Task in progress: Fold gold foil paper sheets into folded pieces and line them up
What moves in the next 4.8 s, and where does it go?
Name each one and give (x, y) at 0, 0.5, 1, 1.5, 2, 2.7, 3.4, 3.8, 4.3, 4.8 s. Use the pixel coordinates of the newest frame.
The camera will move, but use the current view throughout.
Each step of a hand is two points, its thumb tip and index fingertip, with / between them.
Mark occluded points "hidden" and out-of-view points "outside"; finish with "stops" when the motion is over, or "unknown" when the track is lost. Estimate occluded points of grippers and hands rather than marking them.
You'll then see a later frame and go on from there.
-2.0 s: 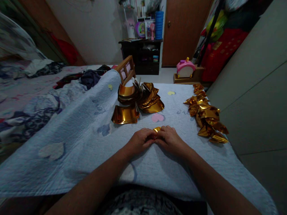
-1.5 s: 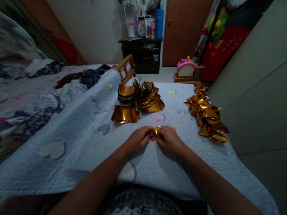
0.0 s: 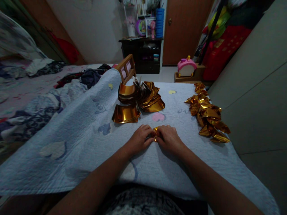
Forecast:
gold foil paper sheet: (155, 134) (155, 133) (155, 134) (155, 134) (156, 133) (156, 133) (155, 134) (155, 133) (156, 135) (161, 134)
right hand: (156, 137)/(156, 136) (155, 137)/(157, 137) (158, 138)/(156, 135) (157, 136)/(157, 135) (157, 136)/(157, 138) (157, 136)/(157, 138) (156, 136)/(157, 136) (156, 137)/(156, 135) (161, 140)/(155, 134) (167, 127)/(166, 127)

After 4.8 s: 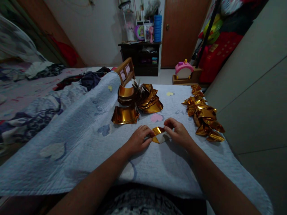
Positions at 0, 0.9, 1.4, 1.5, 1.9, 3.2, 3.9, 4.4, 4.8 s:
gold foil paper sheet: (159, 134) (158, 135) (158, 128) (157, 128) (154, 135) stops
left hand: (151, 139)/(154, 138) (153, 139)/(152, 133) (153, 135)/(150, 126) (152, 131)/(150, 126) (150, 129)/(150, 128) (152, 139)/(159, 137) (154, 146)/(159, 143) (157, 143)/(159, 143) (155, 150)/(157, 146)
right hand: (165, 127)/(164, 128) (165, 131)/(163, 131) (164, 127)/(165, 125) (162, 128)/(163, 124) (158, 135)/(154, 125) (161, 129)/(161, 127) (163, 138)/(156, 137) (158, 136)/(153, 137) (160, 137)/(155, 138)

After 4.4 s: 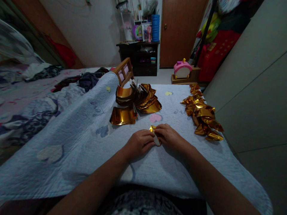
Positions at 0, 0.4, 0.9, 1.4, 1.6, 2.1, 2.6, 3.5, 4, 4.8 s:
left hand: (155, 144)/(158, 144) (153, 150)/(156, 146) (155, 147)/(154, 147) (155, 150)/(155, 148) (156, 147)/(155, 147) (157, 140)/(155, 142) (156, 145)/(155, 140) (155, 140)/(153, 141) (155, 140)/(153, 141) (155, 139)/(154, 139)
right hand: (157, 136)/(152, 137) (159, 137)/(153, 138) (159, 137)/(156, 138) (161, 137)/(160, 138) (161, 137)/(161, 138) (157, 142)/(161, 144) (156, 141)/(156, 144) (157, 140)/(160, 142) (159, 141)/(159, 139) (158, 140)/(157, 139)

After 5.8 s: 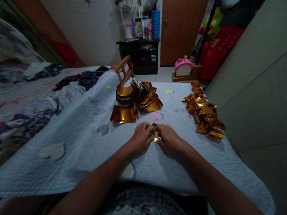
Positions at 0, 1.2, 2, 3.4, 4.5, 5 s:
left hand: (152, 137)/(154, 134) (144, 138)/(152, 132) (150, 131)/(152, 130) (152, 131)/(152, 131) (156, 133)/(152, 131) (155, 131)/(153, 133)
right hand: (156, 138)/(155, 135) (162, 137)/(159, 136) (164, 133)/(160, 134) (163, 130)/(162, 132) stops

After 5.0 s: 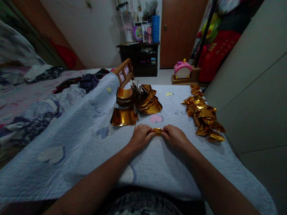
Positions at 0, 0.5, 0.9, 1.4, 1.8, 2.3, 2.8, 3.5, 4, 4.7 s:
gold foil paper sheet: (157, 131) (157, 132) (157, 132) (157, 130) (156, 133) (157, 132) (155, 131) (156, 134) (151, 135) (153, 135)
left hand: (155, 133)/(153, 135) (154, 133)/(151, 132) (153, 133)/(152, 133) (155, 133)/(152, 137) (157, 134)/(152, 140) (154, 131)/(150, 140) (153, 131)/(153, 127) (153, 134)/(154, 133) (150, 134)/(151, 136) (150, 137)/(150, 135)
right hand: (163, 132)/(163, 135) (163, 132)/(163, 131) (163, 132)/(162, 134) (161, 132)/(161, 134) (157, 132)/(159, 137) (160, 130)/(162, 135) (162, 132)/(162, 130) (161, 133)/(159, 135) (154, 135)/(156, 137) (154, 135)/(157, 133)

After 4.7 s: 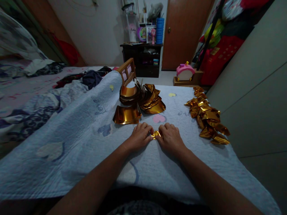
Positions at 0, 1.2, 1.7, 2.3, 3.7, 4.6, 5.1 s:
gold foil paper sheet: (156, 135) (159, 133) (160, 129) (158, 130) (160, 136) (159, 132) (159, 131)
left hand: (153, 137)/(153, 135) (153, 136)/(152, 136) (152, 130)/(155, 129) (156, 132)/(157, 130) (156, 139)/(160, 134) (155, 134)/(153, 130) (154, 131)/(155, 131)
right hand: (156, 135)/(159, 133) (165, 135)/(163, 132) (163, 134)/(164, 128) (164, 133)/(165, 133) (166, 133)/(164, 134) (165, 136)/(165, 133) (166, 135)/(166, 133)

